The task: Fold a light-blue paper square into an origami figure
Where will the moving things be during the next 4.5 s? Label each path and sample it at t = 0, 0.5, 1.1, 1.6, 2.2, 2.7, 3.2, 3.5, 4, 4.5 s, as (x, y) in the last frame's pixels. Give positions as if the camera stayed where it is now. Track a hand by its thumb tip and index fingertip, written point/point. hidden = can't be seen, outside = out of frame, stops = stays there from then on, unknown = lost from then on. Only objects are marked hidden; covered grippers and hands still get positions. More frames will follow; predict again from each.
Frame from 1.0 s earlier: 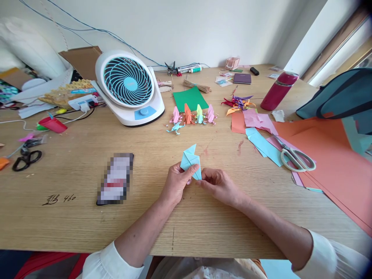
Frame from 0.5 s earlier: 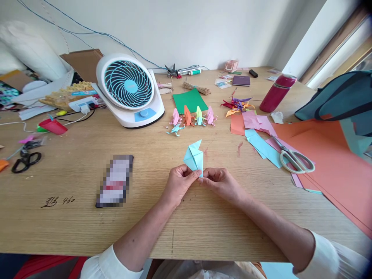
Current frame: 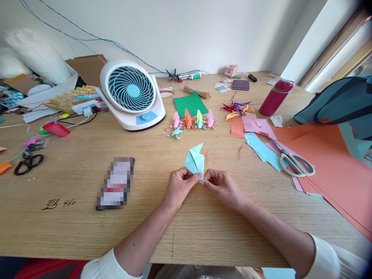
light-blue folded origami paper: (195, 161) (202, 165) (202, 168) (207, 173) (205, 169) (205, 173) (207, 173) (204, 168) (202, 168) (207, 170)
left hand: (203, 174)/(191, 183) (207, 179)/(199, 184) (209, 178)/(203, 180) (208, 182)/(206, 180) (203, 171)/(205, 176) (203, 173)/(203, 177) (205, 177)/(200, 175) (204, 173)/(195, 166) (200, 171)/(196, 159) (202, 179)/(204, 157)
right hand: (197, 183)/(206, 187) (208, 169)/(210, 174) (209, 169)/(211, 175) (210, 174)/(204, 162) (209, 169)/(213, 169) (209, 171)/(209, 169) (210, 173)/(202, 162) (210, 173)/(202, 170) (207, 169)/(206, 166) (205, 173)/(206, 158)

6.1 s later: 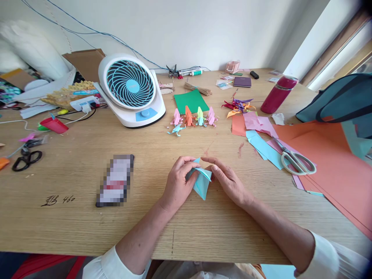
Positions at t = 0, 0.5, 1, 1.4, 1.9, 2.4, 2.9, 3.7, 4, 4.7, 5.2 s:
light-blue folded origami paper: (202, 180) (201, 176) (201, 181) (198, 178) (192, 188) (192, 196) (197, 186) (198, 181) (197, 178) stops
left hand: (197, 170)/(202, 168) (195, 167)/(195, 173) (200, 170)/(199, 174) (196, 165)/(197, 174) (198, 166)/(202, 172) (204, 175)/(200, 176) (210, 188)/(204, 180) (204, 179)/(206, 179) (202, 177)/(209, 174) (201, 175)/(212, 170) (201, 174)/(208, 172)
right hand: (211, 166)/(202, 160) (202, 173)/(203, 171) (199, 177)/(204, 179) (201, 181)/(205, 182) (207, 176)/(205, 172) (212, 177)/(201, 178) (210, 178)/(206, 180) (212, 173)/(209, 173) (211, 170)/(209, 169) (209, 171)/(207, 172) (208, 171)/(208, 172)

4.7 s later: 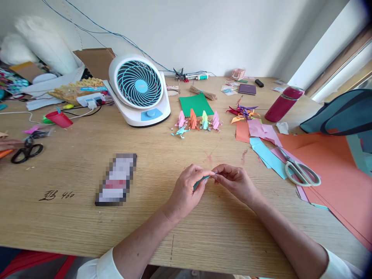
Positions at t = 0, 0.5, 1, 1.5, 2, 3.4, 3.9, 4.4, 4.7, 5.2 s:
light-blue folded origami paper: (199, 182) (200, 181) (199, 182) (199, 193) (200, 195) (200, 204) (200, 204) (199, 206) (199, 207) (197, 208)
left hand: (205, 179)/(216, 175) (205, 179)/(212, 177) (206, 179)/(210, 177) (206, 181)/(211, 179) (209, 185)/(215, 184) (198, 193)/(203, 195) (193, 196)/(204, 195) (193, 199)/(203, 200) (192, 202)/(205, 201) (198, 198)/(199, 197)
right hand: (213, 176)/(211, 177) (213, 176)/(211, 177) (213, 175)/(213, 178) (215, 175)/(216, 181) (214, 180)/(212, 185) (208, 210)/(205, 206) (211, 210)/(206, 210) (215, 207)/(206, 208) (215, 206)/(206, 207) (217, 205)/(208, 206)

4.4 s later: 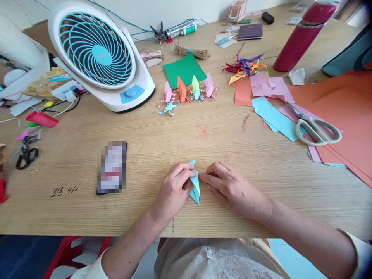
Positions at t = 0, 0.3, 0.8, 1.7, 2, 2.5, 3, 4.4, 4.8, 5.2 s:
light-blue folded origami paper: (195, 184) (194, 184) (192, 186) (217, 170) (217, 172) (211, 165) stops
left hand: (188, 178)/(198, 177) (186, 181)/(200, 179) (194, 176)/(193, 175) (210, 170)/(208, 172) (209, 172)/(209, 173) (200, 162)/(201, 167) (202, 163)/(204, 165) (205, 165)/(208, 168) (202, 163)/(205, 166) (204, 164)/(208, 166)
right hand: (210, 183)/(202, 185) (210, 182)/(201, 183) (212, 181)/(203, 182) (215, 171)/(213, 172) (216, 173)/(214, 176) (222, 164)/(223, 164) (221, 163)/(219, 164) (220, 165)/(223, 166) (223, 161)/(226, 158) (221, 161)/(221, 165)

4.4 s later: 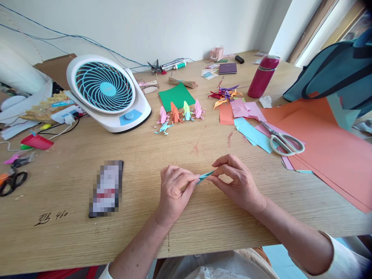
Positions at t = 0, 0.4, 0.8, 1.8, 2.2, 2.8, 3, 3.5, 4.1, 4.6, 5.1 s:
right hand: (210, 177)/(213, 178) (212, 173)/(214, 170) (211, 174)/(211, 177) (208, 177)/(207, 181) (207, 179)/(207, 184) (209, 180)/(210, 183) (208, 179)/(209, 182) (209, 179)/(210, 183) (212, 178)/(214, 182) (212, 177)/(213, 179) (207, 182)/(203, 182)

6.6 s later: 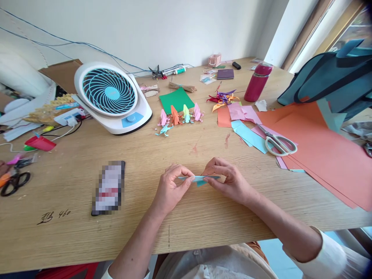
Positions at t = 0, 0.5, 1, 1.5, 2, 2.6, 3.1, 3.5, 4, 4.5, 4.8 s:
light-blue folded origami paper: (199, 179) (193, 179) (190, 179) (189, 184) (193, 174) (197, 185) (197, 189) (197, 193) (201, 179) (204, 169) (209, 159)
left hand: (193, 175)/(192, 181) (185, 173)/(185, 175) (185, 170)/(180, 164) (189, 173)/(184, 166) (188, 168)/(190, 164) (199, 181)/(195, 184) (197, 178)/(189, 186) (198, 178)/(190, 189) (199, 177)/(194, 185) (207, 173)/(198, 178) (203, 165)/(197, 160)
right hand: (206, 178)/(204, 179) (206, 178)/(213, 184) (209, 170)/(215, 185) (204, 193)/(212, 197) (203, 181)/(212, 186) (200, 185)/(207, 190) (199, 184)/(208, 191) (199, 185)/(208, 193) (205, 173)/(215, 182) (205, 174)/(214, 180) (211, 164)/(215, 173)

